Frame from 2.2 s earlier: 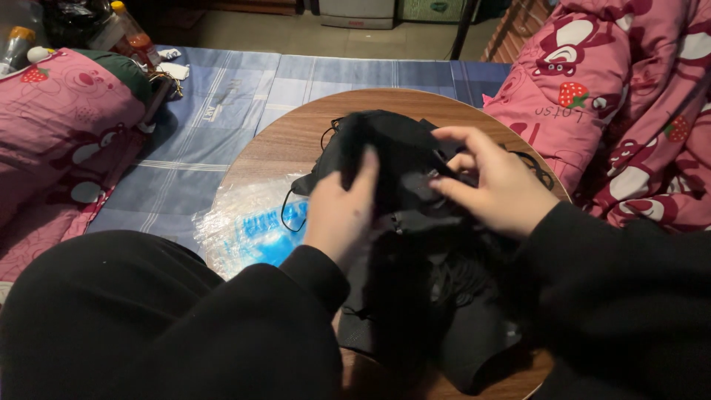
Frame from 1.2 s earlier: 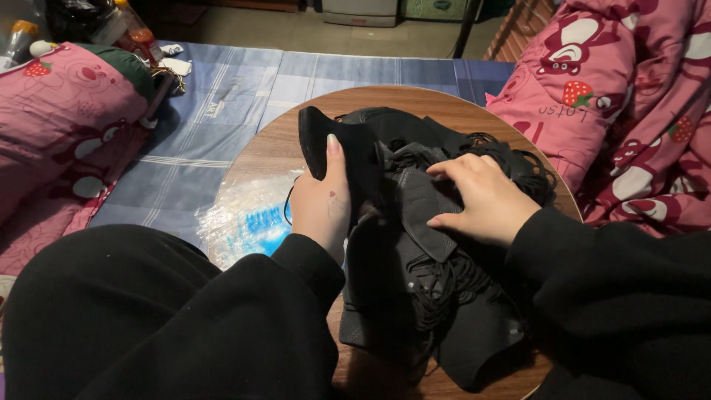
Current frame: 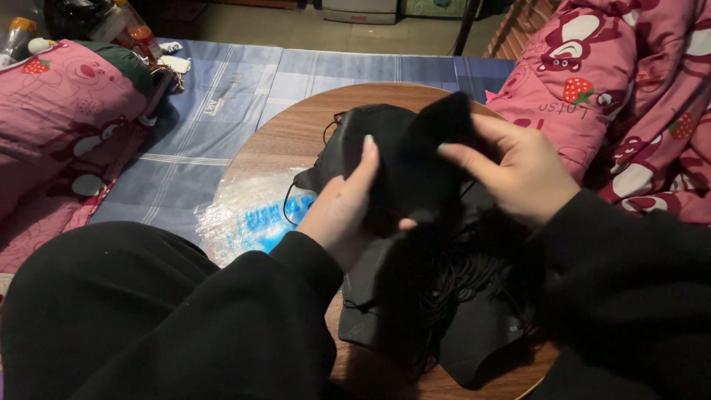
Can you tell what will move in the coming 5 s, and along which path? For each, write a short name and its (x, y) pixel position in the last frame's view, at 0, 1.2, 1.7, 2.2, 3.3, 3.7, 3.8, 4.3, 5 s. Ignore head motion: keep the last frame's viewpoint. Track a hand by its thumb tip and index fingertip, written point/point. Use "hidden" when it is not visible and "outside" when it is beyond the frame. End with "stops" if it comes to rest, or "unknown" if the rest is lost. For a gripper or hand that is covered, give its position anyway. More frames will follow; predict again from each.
stack of black face masks: (372, 178) (420, 190) (415, 206) (348, 152) (376, 180) (407, 187) (406, 187) (409, 184) (414, 218)
black face mask: hidden hidden hidden (443, 208) (420, 163) (418, 182) (417, 181) (417, 182) hidden
left hand: (364, 136)/(413, 167) (423, 191)/(433, 211) (416, 195)/(406, 233) (317, 124)/(355, 160) (364, 136)/(402, 173) (435, 166)/(427, 190) (433, 166)/(426, 189) (432, 175)/(424, 198) (405, 213)/(399, 217)
right hand: (451, 156)/(446, 117) (435, 161)/(423, 121) (422, 183)/(396, 145) (432, 195)/(435, 142) (448, 143)/(448, 117) (435, 163)/(432, 136) (434, 162)/(430, 136) (431, 163)/(427, 136) (419, 199)/(393, 150)

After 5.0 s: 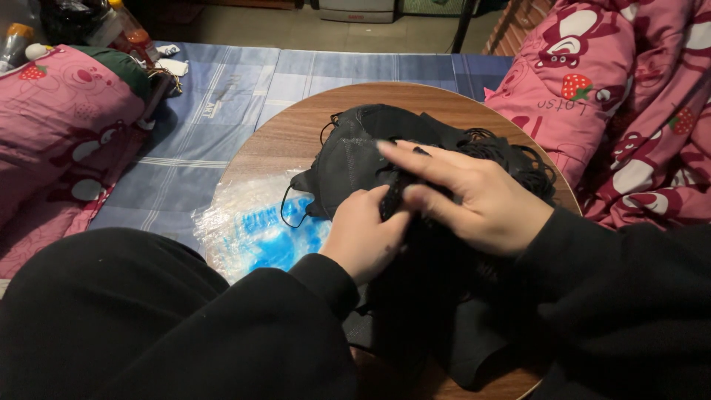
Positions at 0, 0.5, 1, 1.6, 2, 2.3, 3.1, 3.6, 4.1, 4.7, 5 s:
stack of black face masks: (411, 217) (384, 168) (429, 204) (448, 175) (447, 177) (443, 175) (422, 207) (412, 216) (416, 233) (441, 230) (447, 220)
clear plastic bag with blue print: (262, 226) (262, 226) (262, 226) (283, 234) (281, 225) (204, 129) (347, 155) (379, 176) (401, 203) (412, 181) (416, 167)
left hand: (403, 212)/(397, 216) (384, 149)/(380, 192) (439, 213)/(413, 253) (250, 218)/(227, 230) (241, 202)/(218, 212) (193, 143)/(202, 148) (308, 134)/(340, 133) (365, 177)/(381, 172) (388, 201)/(396, 205) (415, 216)/(431, 177) (432, 222)/(450, 184)
right hand: (415, 197)/(389, 148) (463, 191)/(444, 148) (442, 212)/(434, 204) (464, 154)/(470, 157) (464, 157)/(469, 159) (459, 159)/(461, 154) (442, 176)/(441, 178) (433, 204)/(423, 191) (429, 224)/(410, 202) (440, 183)/(439, 184) (453, 161)/(453, 172)

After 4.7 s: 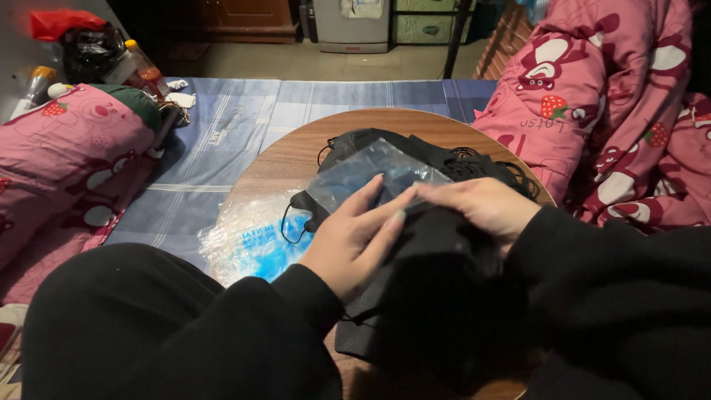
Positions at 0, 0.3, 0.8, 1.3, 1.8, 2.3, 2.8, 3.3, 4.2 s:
stack of black face masks: (428, 239) (433, 229) (429, 238) (406, 234) (413, 211) (412, 217) (399, 199) (381, 182) (413, 209)
clear plastic bag with blue print: (383, 187) (386, 174) (390, 184) (405, 210) (427, 206) (430, 215) (410, 194) (376, 180) (407, 199)
left hand: (397, 223)/(411, 187) (413, 228)/(427, 192) (421, 229)/(432, 190) (459, 272)/(475, 237) (356, 191)/(355, 187) (364, 193)/(358, 218) (353, 179)/(353, 191) (381, 196)/(382, 200) (402, 201)/(394, 211)
right hand: (424, 194)/(425, 196) (435, 173)/(437, 183) (414, 197)/(412, 196) (433, 219)/(420, 207) (404, 199)/(420, 186) (406, 208)/(413, 203) (437, 160)/(437, 188) (415, 171)/(435, 187) (443, 157)/(439, 166)

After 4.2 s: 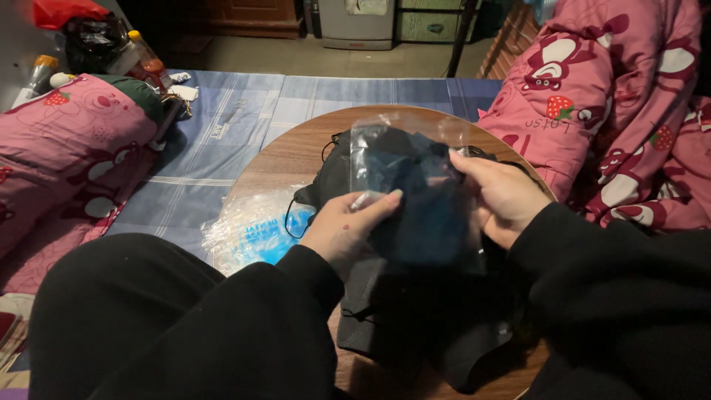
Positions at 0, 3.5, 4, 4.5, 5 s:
left hand: (411, 197)/(401, 207) (341, 184)/(352, 188) (348, 188)/(358, 189) (368, 194)/(369, 195) (376, 200)/(379, 202)

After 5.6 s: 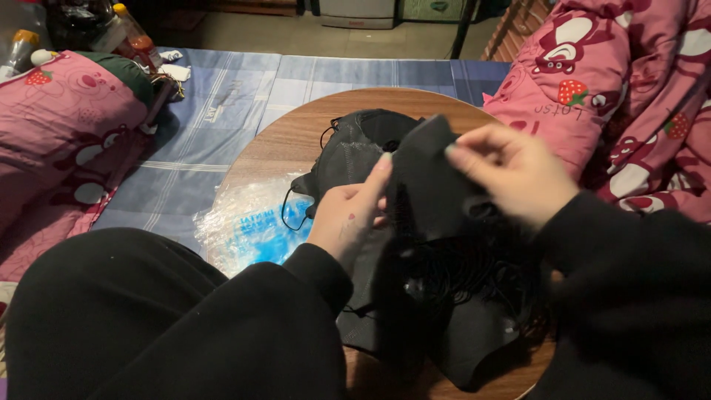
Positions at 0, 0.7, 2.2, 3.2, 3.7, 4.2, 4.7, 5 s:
black face mask: (431, 178) (350, 152) (341, 157) (358, 166) (360, 166) (363, 167) (359, 167) (374, 177)
black face mask: hidden (437, 198) (432, 187) (435, 187) (435, 187) (435, 188) (440, 163) (428, 150)
left hand: (396, 162)/(397, 195) (326, 138)/(335, 153) (316, 137)/(341, 147) (348, 144)/(360, 160) (350, 146)/(363, 162) (352, 148)/(367, 168) (356, 144)/(361, 160) (364, 145)/(403, 160)
right hand: (458, 155)/(460, 146) (412, 205)/(413, 195) (462, 174)/(459, 161) (463, 184)/(469, 173) (465, 182)/(472, 168) (463, 181)/(469, 168) (466, 152)/(478, 141) (473, 135)/(478, 127)

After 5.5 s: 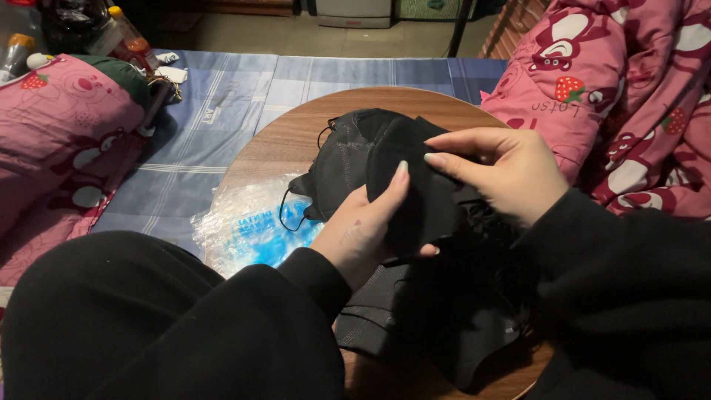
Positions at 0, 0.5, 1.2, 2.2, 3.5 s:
black face mask: (400, 194) (402, 195) (346, 169) (395, 196) (422, 223)
black face mask: hidden hidden (434, 186) (419, 184) hidden
left hand: (402, 167)/(429, 188) (404, 171)/(430, 197) (331, 149)/(355, 163) (394, 163)/(422, 192) (421, 207)/(419, 230)
right hand: (437, 164)/(431, 148) (435, 169)/(429, 155) (447, 183)/(458, 147) (434, 164)/(429, 151) (415, 191)/(399, 165)

